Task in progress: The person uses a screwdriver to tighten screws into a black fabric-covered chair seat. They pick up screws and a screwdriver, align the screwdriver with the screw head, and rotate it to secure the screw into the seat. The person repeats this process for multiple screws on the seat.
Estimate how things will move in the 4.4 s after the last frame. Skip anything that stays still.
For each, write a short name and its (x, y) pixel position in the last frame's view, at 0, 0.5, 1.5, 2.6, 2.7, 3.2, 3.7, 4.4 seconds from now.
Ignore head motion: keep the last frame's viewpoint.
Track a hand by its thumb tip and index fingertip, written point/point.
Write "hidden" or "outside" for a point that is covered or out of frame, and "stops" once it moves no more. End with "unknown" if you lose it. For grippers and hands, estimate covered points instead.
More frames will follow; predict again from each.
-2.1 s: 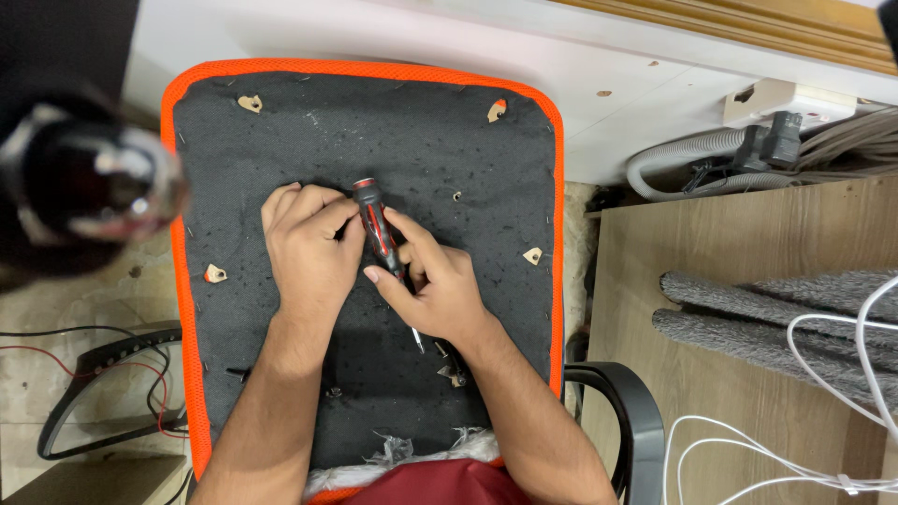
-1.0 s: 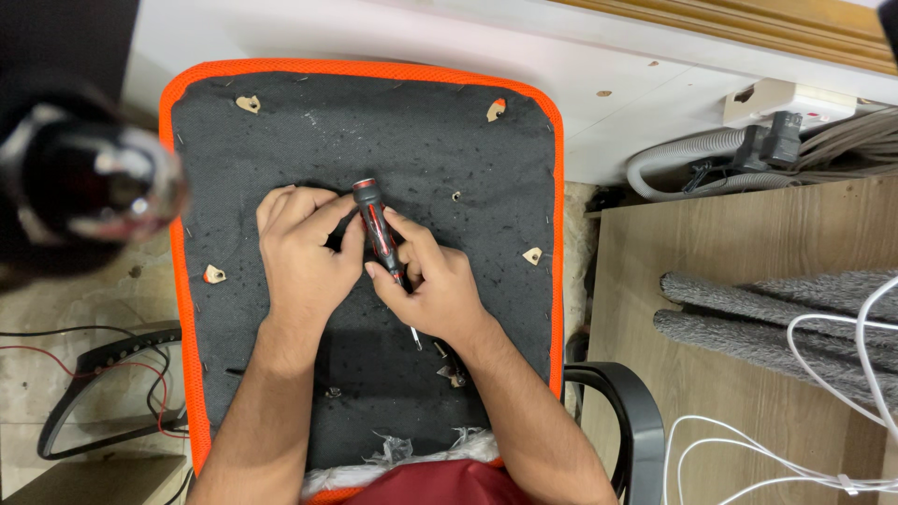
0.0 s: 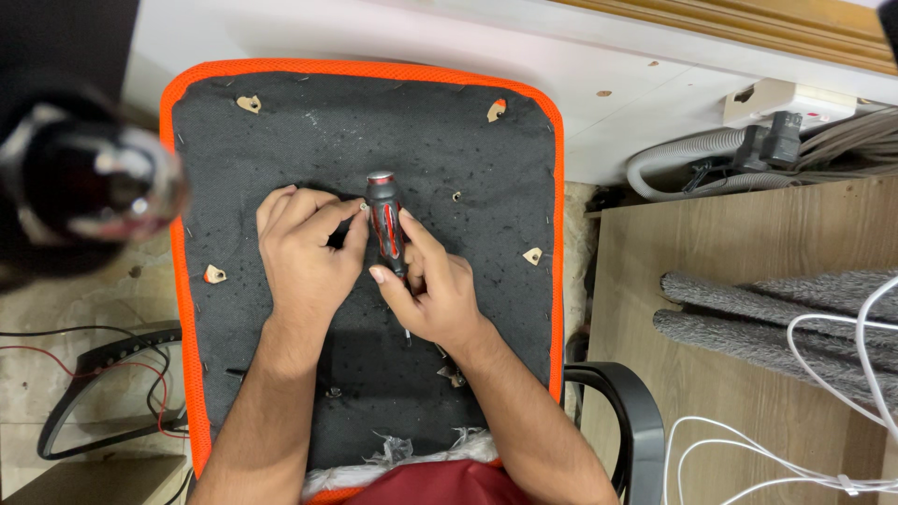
red and black screwdriver: (390, 241) (382, 238) (454, 234) (462, 238) (453, 235) (434, 226) (406, 231) (403, 223)
right hand: (376, 266)/(403, 210) (375, 263)/(393, 207) (418, 259)/(485, 209) (424, 240)/(488, 205) (420, 234)/(480, 200) (401, 229)/(454, 184) (377, 228)/(392, 197) (365, 223)/(392, 201)

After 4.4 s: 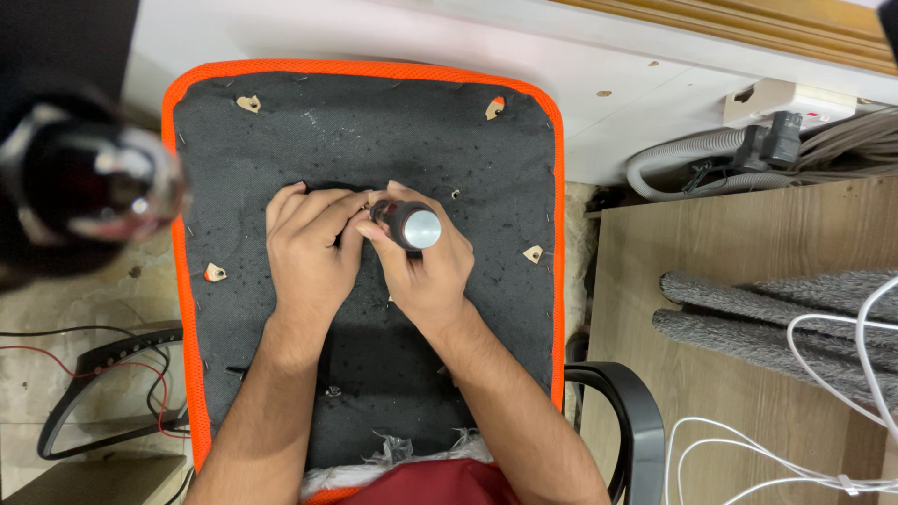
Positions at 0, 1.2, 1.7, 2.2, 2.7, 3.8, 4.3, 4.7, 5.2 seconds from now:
red and black screwdriver: (403, 222) (400, 239) (393, 219) (410, 236) (397, 244) (414, 276) (386, 140) (347, 178) (364, 174)
left hand: (365, 207)/(365, 197) (364, 206)/(353, 176) (361, 206)/(356, 179) (361, 208)/(352, 183) (357, 209)/(356, 181) (361, 208)/(353, 181) (361, 206)/(325, 164) (358, 212)/(294, 150) (360, 213)/(295, 148)
right hand: (365, 222)/(391, 200) (359, 219)/(370, 205) (360, 211)/(363, 203) (361, 216)/(370, 205) (361, 218)/(367, 204) (359, 217)/(365, 205) (396, 224)/(396, 222) (376, 247)/(381, 236) (386, 248)/(391, 239)

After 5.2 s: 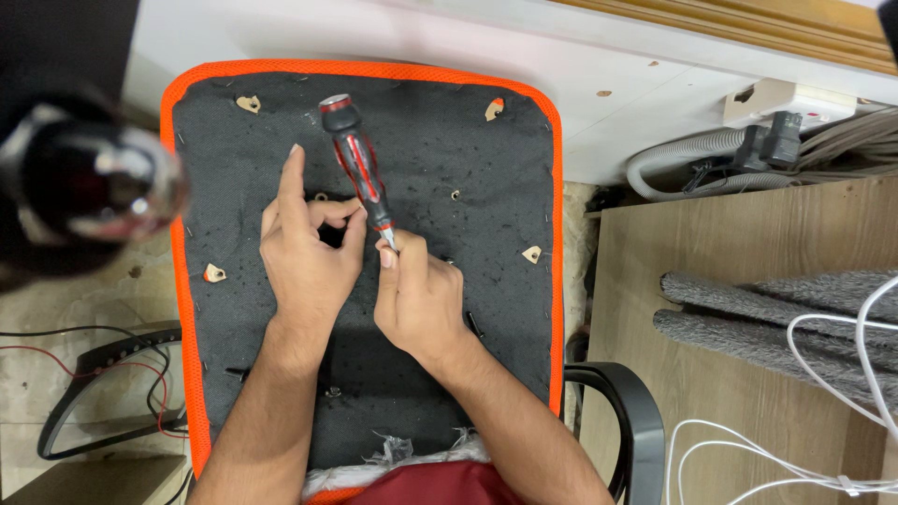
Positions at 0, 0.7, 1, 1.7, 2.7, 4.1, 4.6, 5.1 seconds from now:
red and black screwdriver: (363, 175) (348, 184) (377, 175) (460, 232) (406, 214) (408, 194) (412, 207) (411, 204)
left hand: (359, 214)/(295, 150) (356, 216)/(306, 156) (360, 215)/(313, 158) (366, 205)/(361, 198) stops
right hand: (386, 249)/(391, 240) (376, 251)/(384, 249) (398, 247)/(392, 243) (395, 215)/(386, 204) (357, 207)/(371, 199) (365, 205)/(363, 192) stops

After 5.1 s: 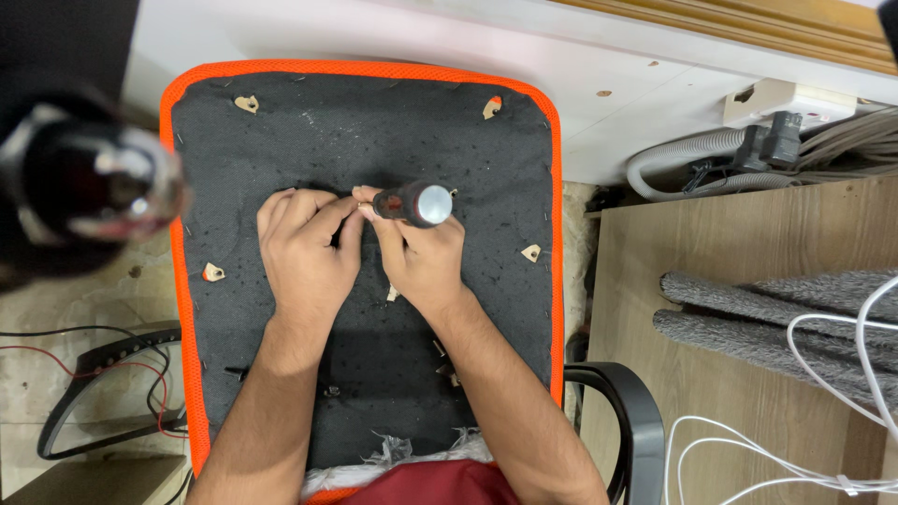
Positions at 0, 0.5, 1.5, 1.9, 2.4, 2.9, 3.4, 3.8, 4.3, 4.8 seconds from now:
red and black screwdriver: (410, 203) (395, 232) (410, 224) (412, 232) (402, 246) (384, 225) (402, 224) stops
right hand: (365, 203)/(362, 191) (359, 212)/(360, 200) (366, 209)/(364, 198) (367, 215)/(359, 197) (351, 219)/(363, 205) (369, 208)/(364, 193) (363, 211)/(367, 198) stops

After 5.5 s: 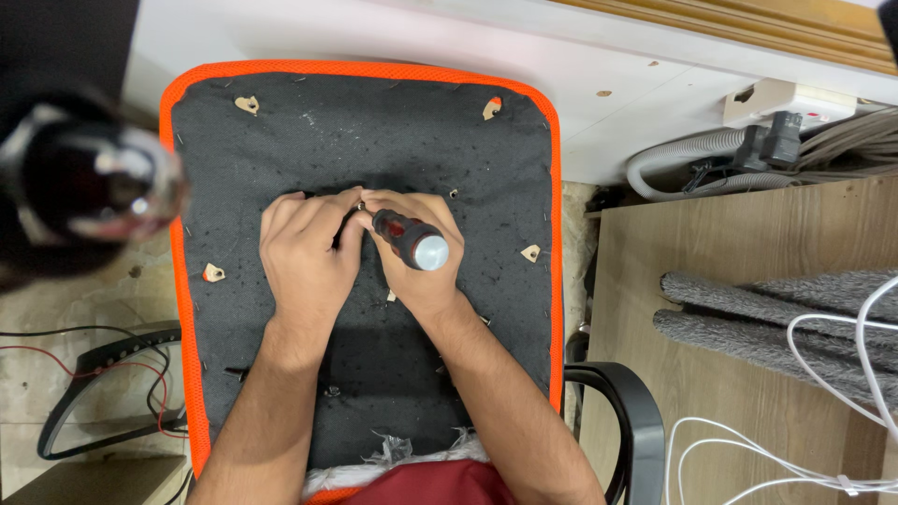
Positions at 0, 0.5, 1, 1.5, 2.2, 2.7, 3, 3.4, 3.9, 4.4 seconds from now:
red and black screwdriver: (407, 238) (418, 248) (381, 252) (407, 194) (387, 221) (383, 216) (379, 225) (396, 226) (384, 202) (360, 205)
left hand: (363, 205)/(358, 191) (361, 204)/(360, 191) (353, 206)/(353, 212) (364, 205)/(359, 199) (355, 205)/(357, 205) stops
right hand: (356, 217)/(368, 201) (356, 217)/(369, 208) (349, 215)/(353, 202) (365, 204)/(362, 187) (344, 210)/(357, 201) (346, 204)/(360, 197) (353, 209)/(350, 189) (358, 208)/(357, 189) (361, 203)/(356, 194) (364, 202)/(364, 193)

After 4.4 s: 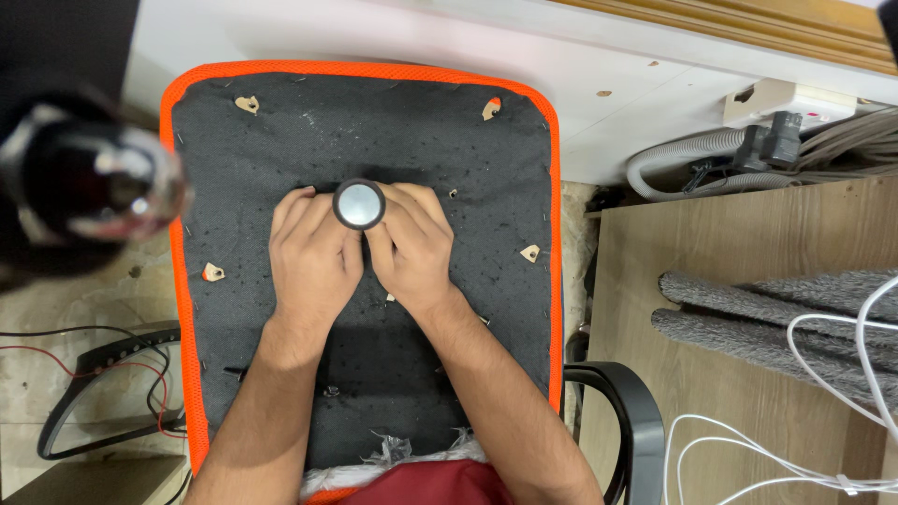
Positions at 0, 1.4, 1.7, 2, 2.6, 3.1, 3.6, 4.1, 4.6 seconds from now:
red and black screwdriver: (359, 205) (400, 206) (399, 212) (392, 218) (401, 219) (402, 219) (388, 196) (393, 215) (387, 234)
right hand: (364, 202)/(363, 193) (354, 203)/(370, 205) (361, 203)/(366, 201) (352, 207)/(358, 198) (355, 207)/(366, 201) (360, 211)/(363, 196) (367, 203)/(362, 194) (357, 205)/(361, 198) (348, 212)/(360, 200)

